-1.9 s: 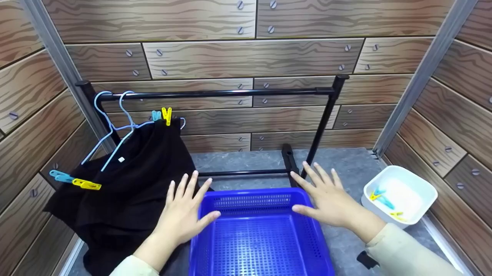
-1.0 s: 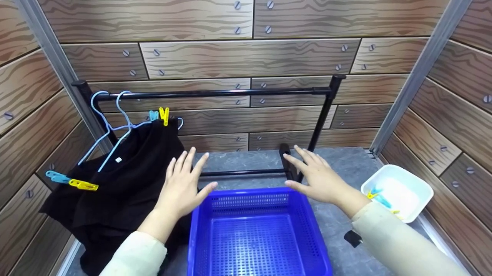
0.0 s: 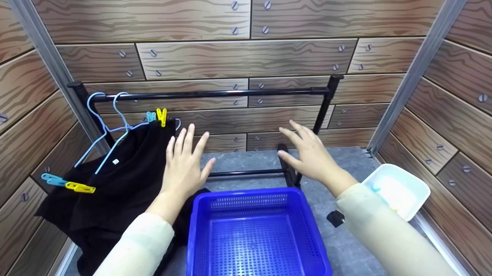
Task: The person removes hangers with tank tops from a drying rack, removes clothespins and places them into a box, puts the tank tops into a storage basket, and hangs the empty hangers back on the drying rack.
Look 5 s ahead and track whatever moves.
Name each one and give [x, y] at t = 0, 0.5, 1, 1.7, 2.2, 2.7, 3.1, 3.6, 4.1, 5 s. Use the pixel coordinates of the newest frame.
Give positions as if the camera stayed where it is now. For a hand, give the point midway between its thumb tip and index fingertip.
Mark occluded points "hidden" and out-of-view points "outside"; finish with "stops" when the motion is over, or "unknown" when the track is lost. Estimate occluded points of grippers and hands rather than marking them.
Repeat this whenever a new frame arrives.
left hand: [220, 150] [219, 139] [213, 136] [205, 126] [203, 119] [196, 116] [192, 117] [185, 121] [175, 131] [131, 147]
right hand: [286, 144] [289, 127] [289, 114] [289, 110] [290, 111] [295, 110] [297, 108] stops

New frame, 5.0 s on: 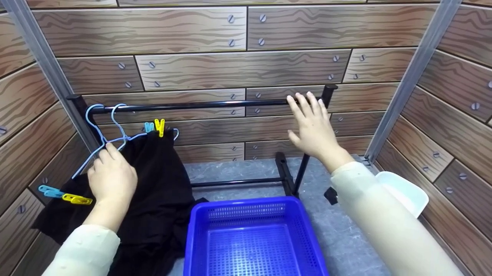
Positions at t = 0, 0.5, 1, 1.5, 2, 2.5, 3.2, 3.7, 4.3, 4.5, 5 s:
yellow clothespin: [78, 199] [78, 199] [78, 199] [78, 199] [78, 199] [78, 199] [78, 199] [79, 200] [90, 187] [90, 189] [103, 182]
left hand: [128, 157] [121, 170] [121, 173] [111, 181] [108, 184] [103, 185] [89, 187] [106, 203] [110, 196] [110, 199] [112, 191]

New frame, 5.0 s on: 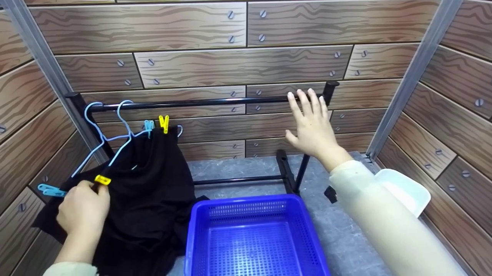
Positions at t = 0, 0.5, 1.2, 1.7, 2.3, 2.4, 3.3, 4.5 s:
black tank top: [145, 201] [145, 200] [149, 196] [152, 195] [162, 200] [166, 199] [200, 213] [222, 227]
light blue hanger: [131, 136] [133, 136] [132, 131] [135, 130] [156, 136] [158, 133] [208, 164] [250, 199]
yellow clothespin: [103, 180] [102, 173] [93, 171] [92, 173] [107, 172] [112, 171] [165, 192] [204, 216]
yellow clothespin: [165, 123] [166, 124] [177, 116] [184, 108] [215, 118] [219, 114] [271, 149] [292, 198]
left hand: [112, 189] [112, 188] [106, 184] [107, 184] [122, 181] [126, 179] [180, 198] [213, 225]

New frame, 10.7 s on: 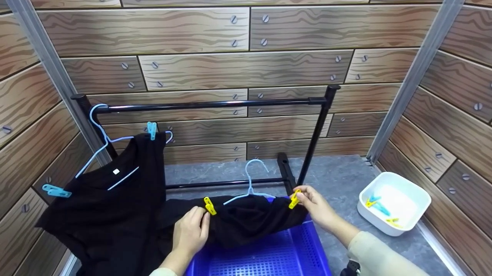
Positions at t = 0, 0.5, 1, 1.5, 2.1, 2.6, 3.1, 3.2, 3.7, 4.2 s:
yellow clothespin: [294, 199] [297, 198] [297, 199] [298, 196] [298, 195] [303, 195] [319, 185] [324, 183] [356, 177] [374, 179]
right hand: [301, 194] [304, 192] [304, 193] [306, 189] [305, 190] [309, 190] [324, 181] [329, 179] [358, 173] [376, 174]

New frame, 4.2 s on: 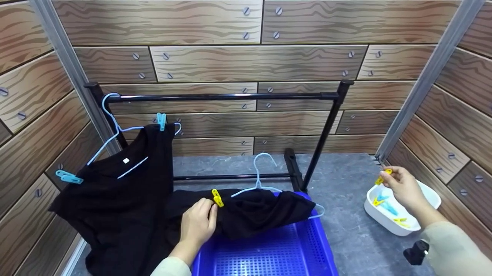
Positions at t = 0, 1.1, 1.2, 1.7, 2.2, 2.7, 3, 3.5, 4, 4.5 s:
yellow clothespin: [383, 177] [387, 202] [385, 203] [387, 204] [381, 206] hidden hidden hidden hidden hidden
right hand: [386, 172] [389, 199] [388, 199] [387, 202] [381, 206] [380, 207] [380, 207] [377, 211] [377, 211] [382, 209]

